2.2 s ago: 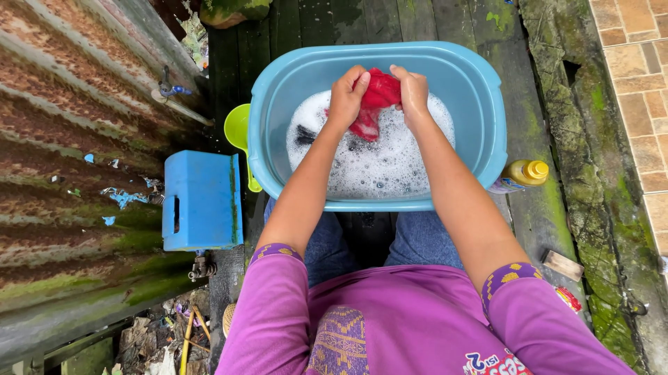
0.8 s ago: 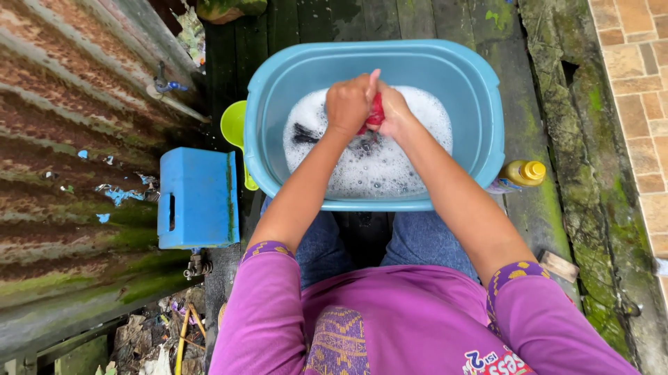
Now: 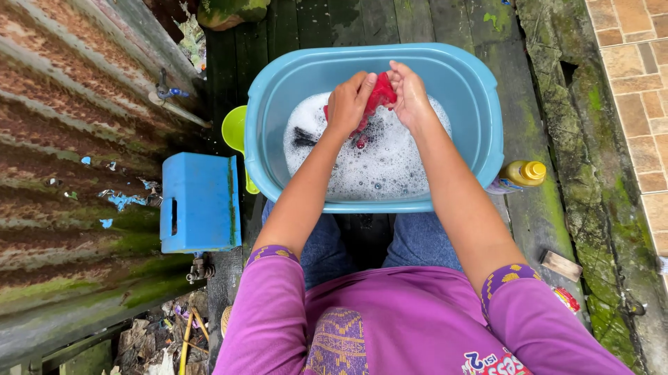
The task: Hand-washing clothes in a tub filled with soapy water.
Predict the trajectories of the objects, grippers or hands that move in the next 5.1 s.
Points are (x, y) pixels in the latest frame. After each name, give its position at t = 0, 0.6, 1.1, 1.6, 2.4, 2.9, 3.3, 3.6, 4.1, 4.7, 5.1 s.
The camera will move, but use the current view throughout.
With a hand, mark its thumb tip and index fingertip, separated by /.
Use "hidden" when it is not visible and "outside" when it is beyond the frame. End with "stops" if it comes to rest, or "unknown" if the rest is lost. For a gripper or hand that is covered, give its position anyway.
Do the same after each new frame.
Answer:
red and black cloth: (378, 96) (376, 89) (375, 105) (370, 101) (367, 108) (368, 103) (382, 106) (385, 128) (379, 149) (374, 128) (384, 117)
left hand: (370, 72)/(367, 82) (366, 66)/(360, 84) (376, 69)/(365, 90) (369, 74)/(354, 93) (367, 88)/(368, 83) (353, 68)/(350, 71) (375, 78)/(381, 89) (384, 77)/(383, 96) (399, 92)/(392, 101) (386, 79)/(376, 94) (399, 107)/(391, 107)
right hand: (394, 62)/(386, 75) (391, 61)/(391, 82) (374, 72)/(371, 96) (378, 73)/(378, 93) (375, 79)/(376, 92) (383, 70)/(370, 76) (389, 68)/(384, 77) (384, 80)/(376, 91) (376, 84)/(375, 98) (371, 86)/(363, 97) (389, 67)/(388, 85)

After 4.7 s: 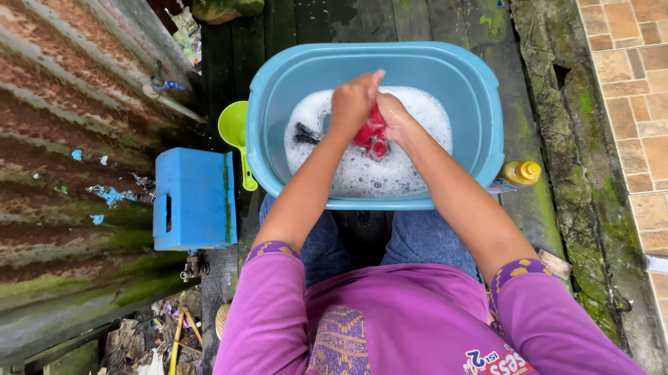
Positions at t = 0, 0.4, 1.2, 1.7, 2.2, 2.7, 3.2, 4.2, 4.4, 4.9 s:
red and black cloth: (373, 129) (383, 119) (384, 115) (347, 107) (373, 150) (370, 146) (376, 117) (365, 103) (368, 101) (377, 109)
left hand: (387, 81)/(376, 94) (398, 108)/(391, 108) (392, 79)/(377, 88) (405, 96)/(392, 103) (408, 103)/(393, 107) (400, 94)/(388, 97) (376, 72)/(364, 70) (366, 69)/(360, 78) (361, 63)/(358, 76) (389, 77)/(376, 95)
right hand: (371, 86)/(362, 98) (389, 68)/(387, 86) (385, 70)/(385, 89) (376, 84)/(375, 93) (371, 83)/(375, 96) (380, 78)/(362, 88) (387, 71)/(373, 88) (374, 86)/(382, 87) (381, 81)/(385, 76) (383, 74)/(373, 85)

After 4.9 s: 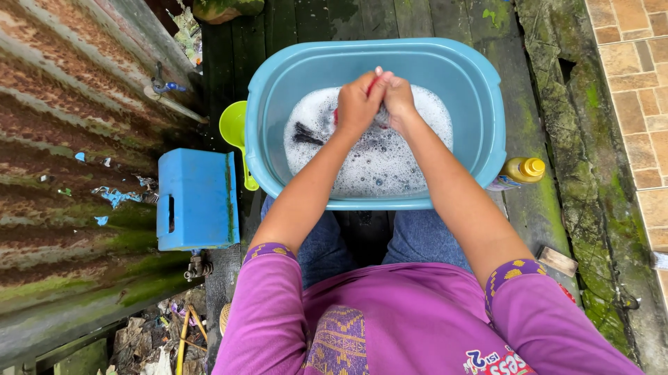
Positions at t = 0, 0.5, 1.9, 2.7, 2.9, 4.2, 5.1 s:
red and black cloth: (376, 106) (339, 111) (369, 112) (374, 105) (339, 115) (339, 128) (370, 109)
left hand: (387, 73)/(375, 92) (395, 89)/(379, 103) (376, 81)/(367, 83) (367, 63)/(355, 83) (397, 87)/(384, 99) (401, 95)/(387, 107) (352, 63)/(341, 84)
right hand: (381, 70)/(371, 82) (367, 83)/(359, 91) (369, 81)/(377, 66) (390, 57)/(380, 73) (385, 64)/(380, 86) (368, 79)/(369, 94) (381, 67)/(375, 82)

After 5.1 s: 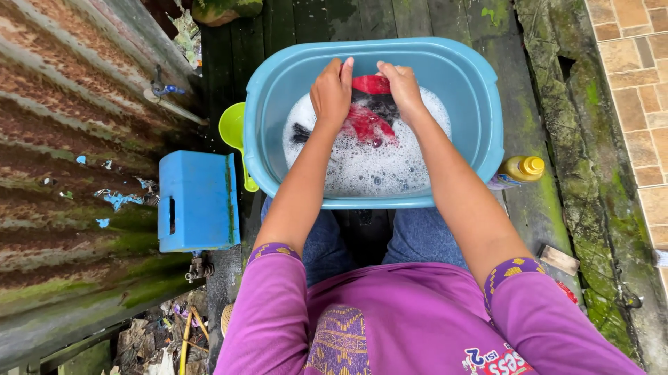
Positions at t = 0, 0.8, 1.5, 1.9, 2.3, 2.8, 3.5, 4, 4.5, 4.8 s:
red and black cloth: (371, 106) (364, 100) (372, 137) (368, 137) (370, 141) (374, 139) (369, 110) (365, 123) (364, 106) (365, 104)
left hand: (352, 60)/(341, 82) (357, 59)/(353, 68) (406, 90)/(389, 97) (389, 82)/(378, 91) (408, 95)/(392, 99) (402, 88)/(388, 98) (365, 69)/(357, 66) (362, 116)/(357, 103) (357, 92)/(350, 95) (351, 70)/(352, 62)
right hand: (382, 64)/(376, 80) (373, 78)/(375, 84) (373, 69)/(372, 77) (371, 73)/(359, 80) (371, 73)/(373, 85) (372, 78)/(362, 80) (375, 76)/(376, 71) (367, 117)/(371, 102) (375, 91)/(379, 93) (375, 75)/(372, 89)

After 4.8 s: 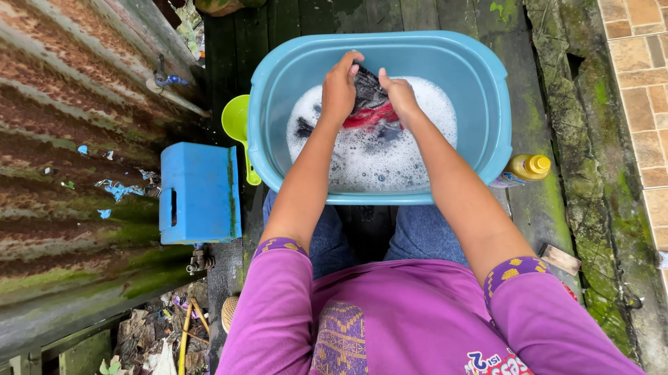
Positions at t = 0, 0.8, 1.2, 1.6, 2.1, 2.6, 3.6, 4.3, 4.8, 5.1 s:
red and black cloth: (368, 100) (370, 128) (371, 140) (371, 137) (375, 110) (380, 102) (372, 95) (375, 110) (375, 117) (374, 116)
left hand: (355, 65)/(357, 57) (404, 78)/(392, 90) (399, 75)/(386, 90) (390, 69)/(380, 85) (370, 59)/(364, 75) (378, 77)/(375, 72) (360, 57)/(357, 71) (387, 70)/(379, 86) (380, 66)/(368, 84) (384, 70)/(373, 88)
right hand: (379, 70)/(376, 84) (400, 60)/(382, 69) (383, 66)/(379, 77) (377, 69)/(366, 75) (392, 56)/(390, 77) (389, 58)/(382, 71) (376, 67)/(377, 67) (375, 67)/(368, 80) (376, 70)/(369, 85) (373, 73)/(363, 87)

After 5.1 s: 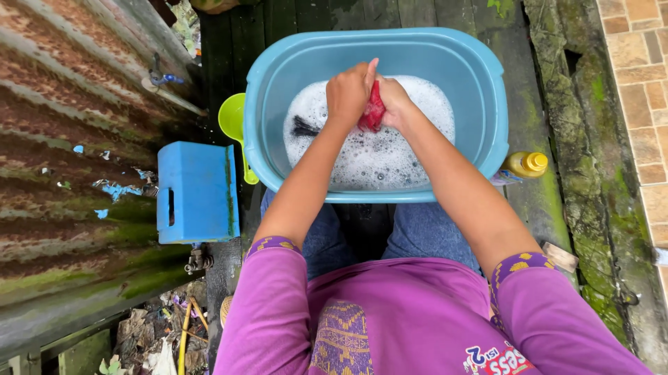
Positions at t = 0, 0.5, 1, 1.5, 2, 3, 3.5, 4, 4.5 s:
red and black cloth: (373, 110) (373, 123) (375, 95) (373, 114) (376, 118) (378, 104) (368, 105) (369, 118) (380, 81)
left hand: (382, 64)/(371, 82) (369, 116)/(364, 98) (366, 78)/(365, 73) (383, 62)/(371, 74) (388, 69)/(379, 79) (383, 88)/(370, 82) (361, 75)/(352, 83) (348, 100)/(349, 94) (361, 51)/(358, 59)
right hand: (372, 68)/(362, 81) (370, 119)/(376, 108) (392, 66)/(383, 70) (381, 57)/(370, 74) (375, 64)/(368, 73) (403, 44)/(382, 71) (371, 101)/(376, 97) (376, 107)/(383, 113) (399, 43)/(385, 52)

